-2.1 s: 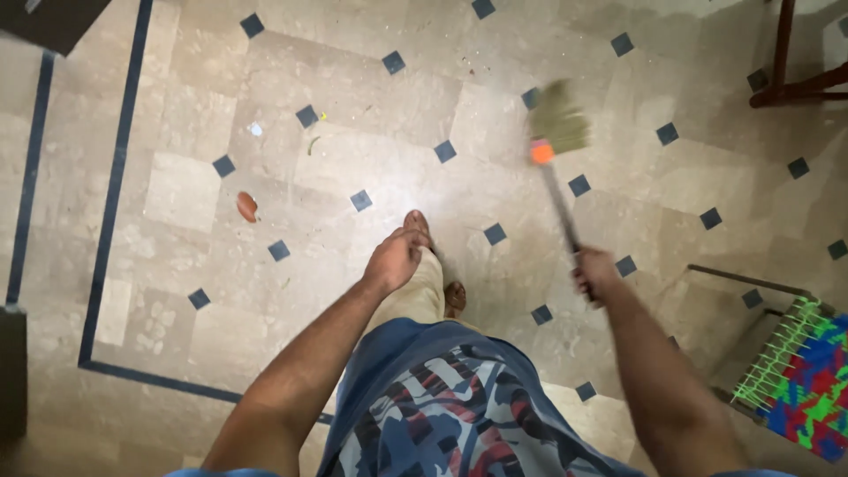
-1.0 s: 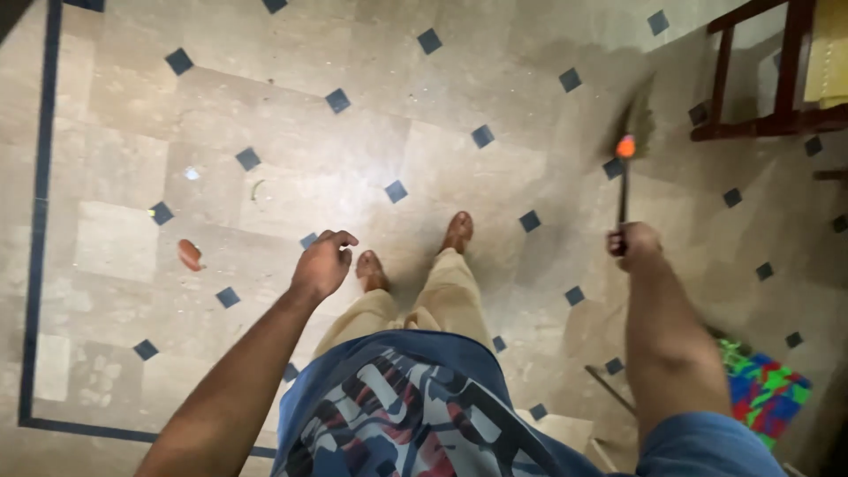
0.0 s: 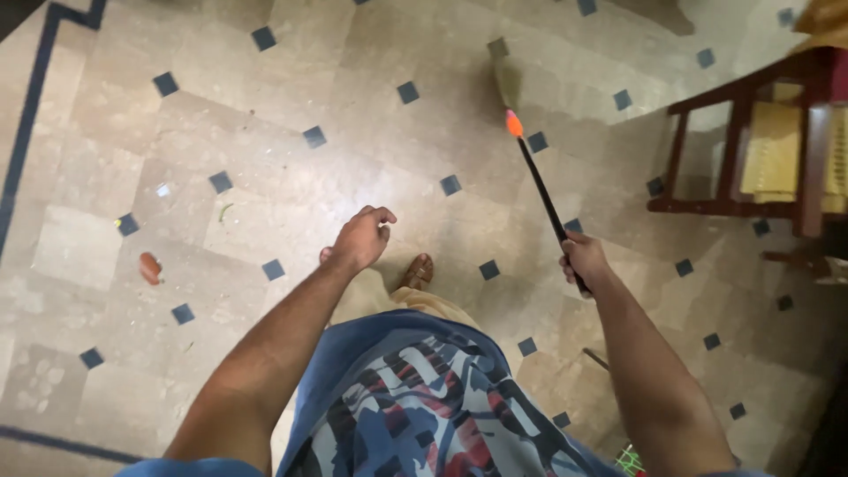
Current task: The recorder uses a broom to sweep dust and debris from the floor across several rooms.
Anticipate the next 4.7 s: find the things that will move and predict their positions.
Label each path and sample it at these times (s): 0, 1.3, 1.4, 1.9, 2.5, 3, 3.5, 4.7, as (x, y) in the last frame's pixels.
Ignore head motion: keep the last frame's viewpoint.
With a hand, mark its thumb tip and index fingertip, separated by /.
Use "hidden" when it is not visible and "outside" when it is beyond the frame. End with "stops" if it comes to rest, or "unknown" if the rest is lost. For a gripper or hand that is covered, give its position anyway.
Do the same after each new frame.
grass broom with black handle and orange collar: (522, 143) (268, 114) (234, 132) outside (121, 62) outside (36, 216) outside
left hand: (386, 230)/(393, 222) (184, 191)/(188, 180) (188, 171)/(192, 160) (189, 36)/(194, 25) (187, 131)/(190, 126) (144, 104)/(148, 92) (56, 274)/(59, 262) (25, 292)/(28, 278)
right hand: (563, 246)/(558, 234) (355, 157)/(348, 161) (337, 158)/(328, 159) outside (228, 41)/(222, 44) (311, 11)/(313, 12) (151, 220)/(159, 214) (18, 235)/(35, 233)

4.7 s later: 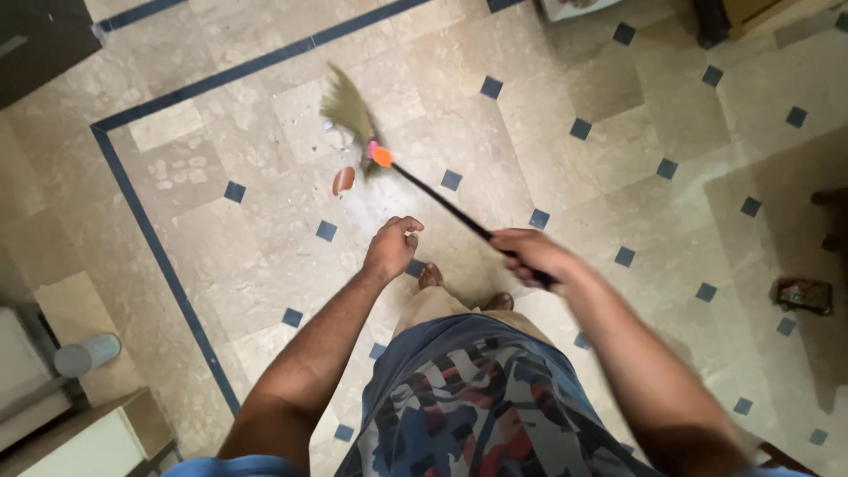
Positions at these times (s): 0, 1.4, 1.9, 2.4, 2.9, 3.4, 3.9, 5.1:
grass broom with black handle and orange collar: (396, 167) outside outside outside outside outside outside outside
left hand: (412, 237)/(421, 228) outside unknown
right hand: (498, 242)/(490, 236) (654, 58)/(648, 56) (679, 5)/(674, 19) (721, 30)/(711, 38) (732, 78)/(717, 69) (610, 1)/outside (561, 17)/(555, 21) (554, 12)/(558, 2)

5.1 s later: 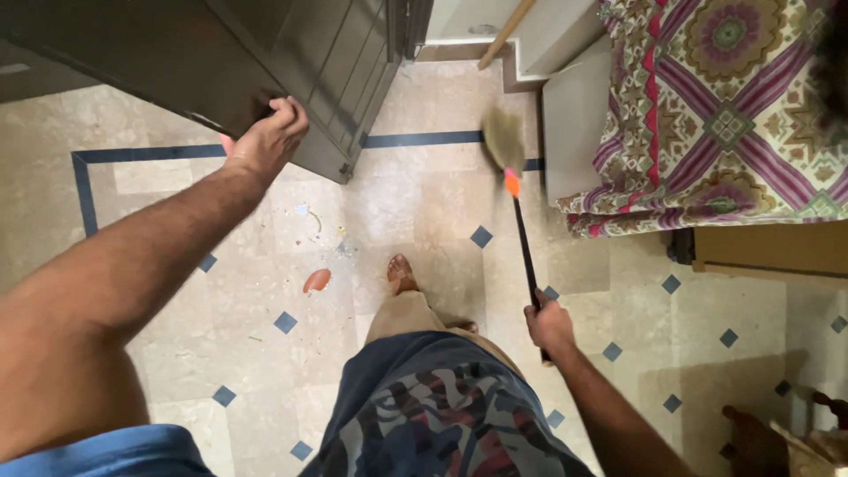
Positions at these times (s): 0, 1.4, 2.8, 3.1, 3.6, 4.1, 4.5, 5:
grass broom with black handle and orange collar: (515, 201) (616, 307) (564, 299) (506, 311) (549, 284) (521, 278) (535, 281) (551, 297)
dark brown panelled door: (258, 66) (329, 93) stops
left hand: (219, 133)/(281, 121) (568, 384)/(573, 376) (537, 364)/(544, 354) (550, 409)/(557, 388) (518, 405)/(529, 387) (495, 423)/(506, 401) (469, 415)/(473, 394) (474, 417)/(477, 389)
right hand: (530, 308)/(538, 291) (573, 402)/(576, 394) (569, 424)/(572, 415) (581, 453)/(580, 439) (574, 387)/(566, 387) (589, 410)/(586, 399) (569, 369)/(563, 377) (595, 410)/(586, 413)

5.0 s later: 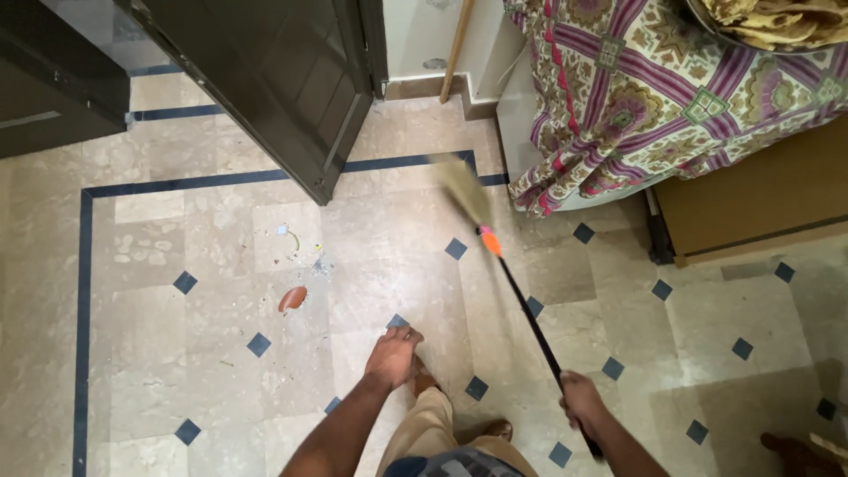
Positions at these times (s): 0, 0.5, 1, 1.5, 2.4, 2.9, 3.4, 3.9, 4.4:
grass broom with black handle and orange collar: (501, 260) (423, 255) (647, 300) (514, 263) (379, 134) (428, 123) (478, 105) (447, 140) (470, 205)
dark brown panelled door: (285, 80) (285, 80) (285, 80) (285, 80) (212, 46) (206, 47) (229, 48) (271, 63) (337, 68)
left hand: (416, 365)/(420, 337) (390, 328)/(401, 309) (404, 301)/(416, 282) (456, 263)/(470, 247) (195, 24)/(103, 15) outside (208, 8)/(124, 10) (247, 17)/(171, 21) (354, 39)/(312, 22)
right hand: (559, 374)/(552, 380) (513, 351)/(507, 355) (803, 390)/(799, 409) (572, 338)/(572, 344) (477, 173)/(479, 183) (493, 172)/(493, 172) (530, 167)/(534, 177) (537, 207)/(532, 213) (590, 241)/(586, 239)

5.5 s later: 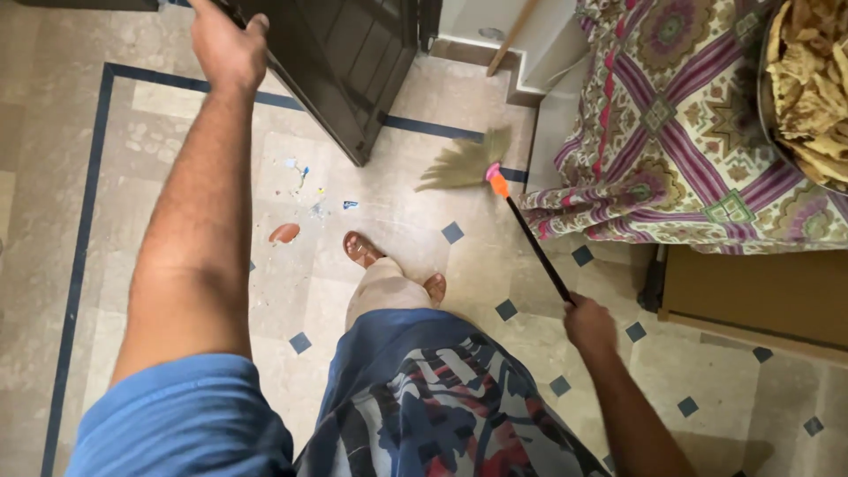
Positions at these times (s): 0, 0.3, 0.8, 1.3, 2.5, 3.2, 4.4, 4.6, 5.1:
grass broom with black handle and orange collar: (507, 200) (449, 236) (538, 278) (401, 234) (162, 294) (316, 101) (249, 356) (243, 271) outside
dark brown panelled door: (338, 64) (352, 62) (473, 87) (404, 55) stops
left hand: (263, 19)/outside (313, 38)/(265, 1) (522, 71)/(490, 46) (398, 192)/(395, 194) (256, 331)/(263, 334) (318, 261)/(322, 270) (323, 442)/(333, 443) (312, 456)/(320, 457) (298, 472)/(307, 471)
right hand: (564, 305)/(566, 296) (535, 310)/(536, 304) (584, 392)/(588, 386) (446, 284)/(444, 289) (291, 312)/(286, 290) (388, 79)/(387, 81) (298, 305)/(299, 306) (291, 245)/(295, 247) (248, 405)/(250, 399)

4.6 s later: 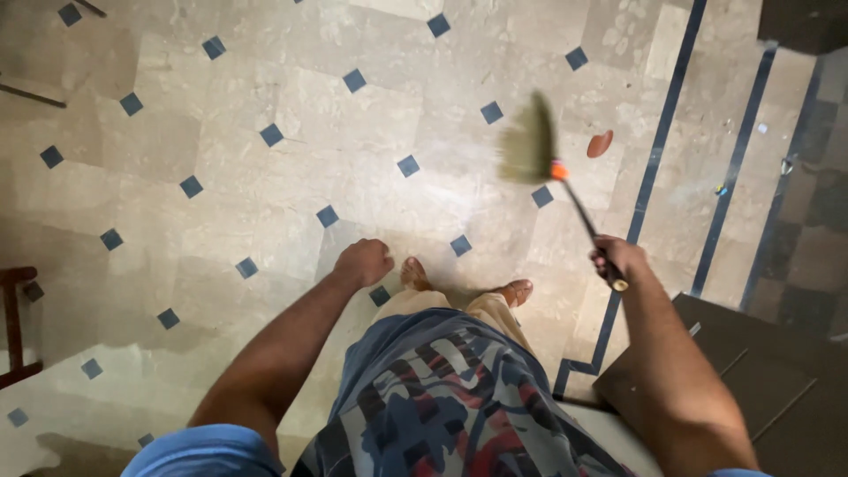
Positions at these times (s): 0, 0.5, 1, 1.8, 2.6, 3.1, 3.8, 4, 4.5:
grass broom with black handle and orange collar: (564, 182) (386, 141) (545, 142) outside outside outside outside outside outside
left hand: (391, 260)/(383, 263) (377, 247)/(371, 251) (318, 261)/(314, 267) (352, 78)/(347, 91) outside outside outside outside outside
right hand: (594, 238)/(587, 238) (475, 223)/(471, 216) (557, 171)/(556, 180) (486, 48)/(482, 54) outside outside outside outside outside

